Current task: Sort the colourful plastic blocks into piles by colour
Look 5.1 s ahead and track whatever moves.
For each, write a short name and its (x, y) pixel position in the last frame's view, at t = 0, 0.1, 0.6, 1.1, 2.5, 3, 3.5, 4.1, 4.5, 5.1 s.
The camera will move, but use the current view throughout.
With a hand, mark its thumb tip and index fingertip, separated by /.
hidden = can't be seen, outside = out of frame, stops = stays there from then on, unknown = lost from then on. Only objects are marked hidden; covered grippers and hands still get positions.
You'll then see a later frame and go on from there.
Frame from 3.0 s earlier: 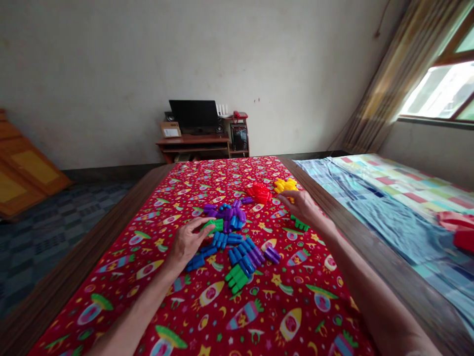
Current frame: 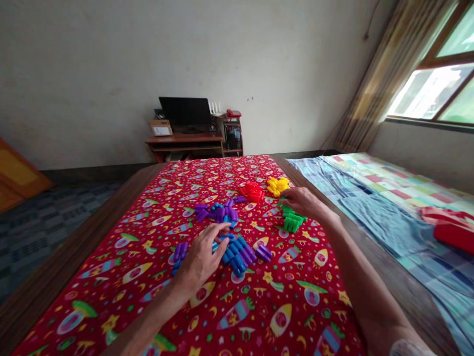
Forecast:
purple plastic block: hidden hidden hidden hidden hidden (219, 228) (219, 228) (221, 233) (249, 217) (251, 218)
purple plastic block: hidden hidden hidden hidden hidden hidden (210, 241) (210, 241) (210, 241) (224, 238)
left hand: (227, 236)/(231, 226) (225, 235)/(231, 230) (242, 267)/(252, 252) (240, 259)/(245, 246) (173, 222)/(181, 214) (200, 233)/(215, 227) (202, 236)/(207, 224) (203, 236)/(208, 228) (200, 232)/(201, 221) (199, 230)/(201, 222)
right hand: (283, 200)/(280, 202) (291, 202)/(289, 205) (289, 201)/(285, 204) (285, 225)/(282, 213) (195, 208)/(193, 210) (229, 231)/(223, 228) (255, 220)/(254, 221) (226, 236)/(216, 233) (253, 217)/(254, 218) (224, 242)/(220, 241)

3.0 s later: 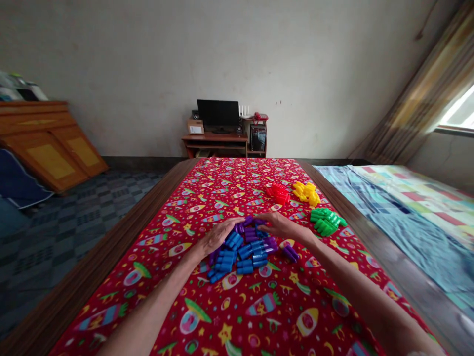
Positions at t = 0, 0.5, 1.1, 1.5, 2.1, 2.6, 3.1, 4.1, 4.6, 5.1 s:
purple plastic block: (248, 221) (248, 221) (249, 226) (277, 216) (278, 217) (278, 217) hidden hidden hidden hidden
purple plastic block: hidden (240, 232) (240, 232) (240, 232) (252, 232) (284, 211) (283, 213) hidden hidden hidden
purple plastic block: hidden (228, 224) (228, 226) (232, 224) (230, 225) (233, 223) (253, 229) hidden hidden hidden
purple plastic block: (251, 235) (251, 235) (251, 235) (251, 235) (251, 235) (251, 235) (251, 235) (268, 215) hidden hidden
purple plastic block: hidden hidden hidden hidden hidden hidden hidden (237, 235) (238, 231) (283, 208)
purple plastic block: hidden hidden hidden hidden hidden hidden hidden hidden (224, 249) (228, 238)
left hand: (233, 223)/(244, 220) (234, 226)/(237, 216) (234, 226)/(238, 220) (232, 222)/(232, 213) (232, 220)/(232, 214) (233, 220)/(230, 214) (244, 223)/(245, 223) (247, 242)/(247, 225) (238, 231)/(237, 227) (237, 245)/(240, 235)
right hand: (258, 226)/(251, 222) (281, 219)/(279, 221) (253, 230)/(244, 226) (280, 216)/(281, 218) (252, 236)/(248, 234) (283, 209)/(283, 210) (256, 229)/(250, 227) (265, 217)/(265, 220) (267, 217)/(267, 221) (288, 204)/(286, 209)

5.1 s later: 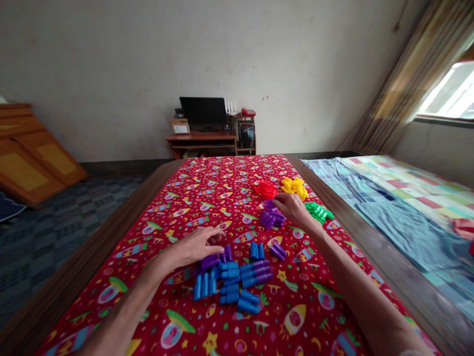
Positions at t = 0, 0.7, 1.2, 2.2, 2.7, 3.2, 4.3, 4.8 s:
purple plastic block: (213, 242) (211, 236) (246, 213) hidden hidden hidden hidden hidden
purple plastic block: (210, 261) (210, 261) (210, 261) (253, 212) hidden hidden hidden hidden
purple plastic block: (226, 254) (226, 254) (226, 254) (231, 249) (235, 227) (261, 210) hidden hidden
purple plastic block: (262, 270) (262, 270) (262, 270) (262, 270) (262, 270) (262, 270) (244, 241) (282, 212)
left hand: (222, 249)/(226, 238) (220, 238)/(222, 233) (229, 234)/(229, 225) (237, 239)/(236, 223) (237, 234)/(234, 218) (243, 250)/(245, 243) (234, 254)/(238, 229) (236, 252)/(238, 235)
right hand: (274, 201)/(272, 207) (266, 211)/(267, 219) (249, 216)/(246, 212) (258, 211)/(254, 213) (262, 211)/(263, 218) (259, 216)/(255, 208) (250, 243)/(245, 238) (288, 211)/(287, 216)

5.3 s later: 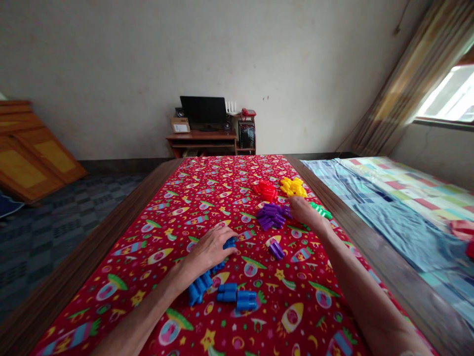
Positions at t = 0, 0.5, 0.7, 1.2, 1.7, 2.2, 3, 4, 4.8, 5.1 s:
purple plastic block: (276, 250) (276, 250) (276, 250) (281, 207) hidden hidden hidden hidden hidden hidden
purple plastic block: (197, 267) (197, 267) (197, 267) (197, 267) (197, 267) (182, 276) (267, 219) hidden hidden hidden
blue plastic block: hidden hidden hidden hidden (216, 236) (216, 236) (216, 236) (214, 247) (309, 248) (309, 250)
left hand: (235, 249)/(238, 238) (238, 250)/(239, 238) (236, 245)/(238, 238) (235, 243)/(238, 238) (219, 226)/(222, 226) (206, 222)/(210, 222) stops
right hand: (293, 207)/(288, 207) (291, 208)/(288, 212) (274, 237)/(277, 237) (279, 212)/(278, 201) (243, 250)/(247, 255) (181, 281)/(187, 275) (265, 222)/(262, 222) (209, 257)/(205, 247) (310, 250)/(308, 247) (274, 248)/(269, 246)

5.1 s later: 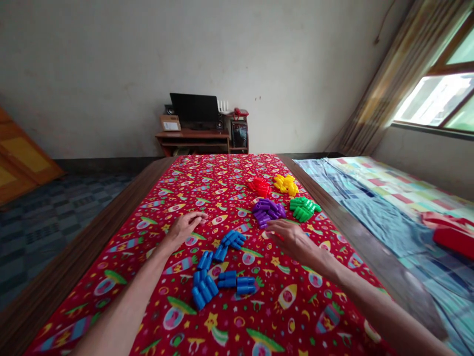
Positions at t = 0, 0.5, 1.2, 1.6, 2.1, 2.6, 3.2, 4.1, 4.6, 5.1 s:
blue plastic block: (238, 241) (241, 244) (280, 238) (301, 235) hidden hidden hidden hidden hidden hidden
blue plastic block: (230, 238) (247, 253) (256, 249) (252, 247) (296, 237) (310, 246) stops
blue plastic block: (246, 286) (246, 286) (246, 286) (246, 286) (246, 286) (241, 287) hidden hidden (296, 244) hidden
blue plastic block: (220, 253) (220, 253) (220, 253) (220, 253) (220, 253) (220, 253) (220, 253) (220, 253) (220, 255) (280, 240)
right hand: (270, 237)/(265, 236) (242, 246)/(235, 247) (291, 239)/(284, 230) (256, 260)/(246, 254) (291, 237)/(291, 238) (234, 295)/(232, 277) (283, 247)/(281, 247) (281, 245)/(280, 248) (218, 268)/(216, 261) (278, 244)/(274, 245)

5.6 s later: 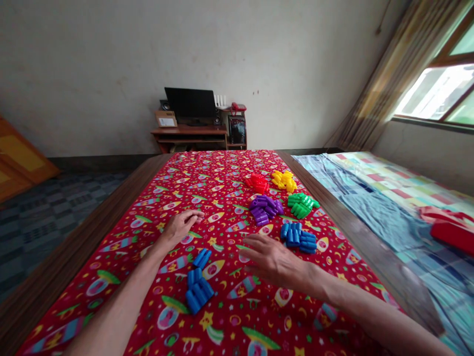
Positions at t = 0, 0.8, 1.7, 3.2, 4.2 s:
blue plastic block: (202, 258) (222, 241) (231, 239) (286, 238) (286, 238)
blue plastic block: (195, 277) hidden (231, 252) (236, 242) (283, 242)
blue plastic block: (199, 296) (216, 254) stops
right hand: (246, 273)/(239, 259) (212, 265)/(208, 244) (233, 265)/(231, 247) (247, 248)/(236, 248) (226, 265)/(222, 257)

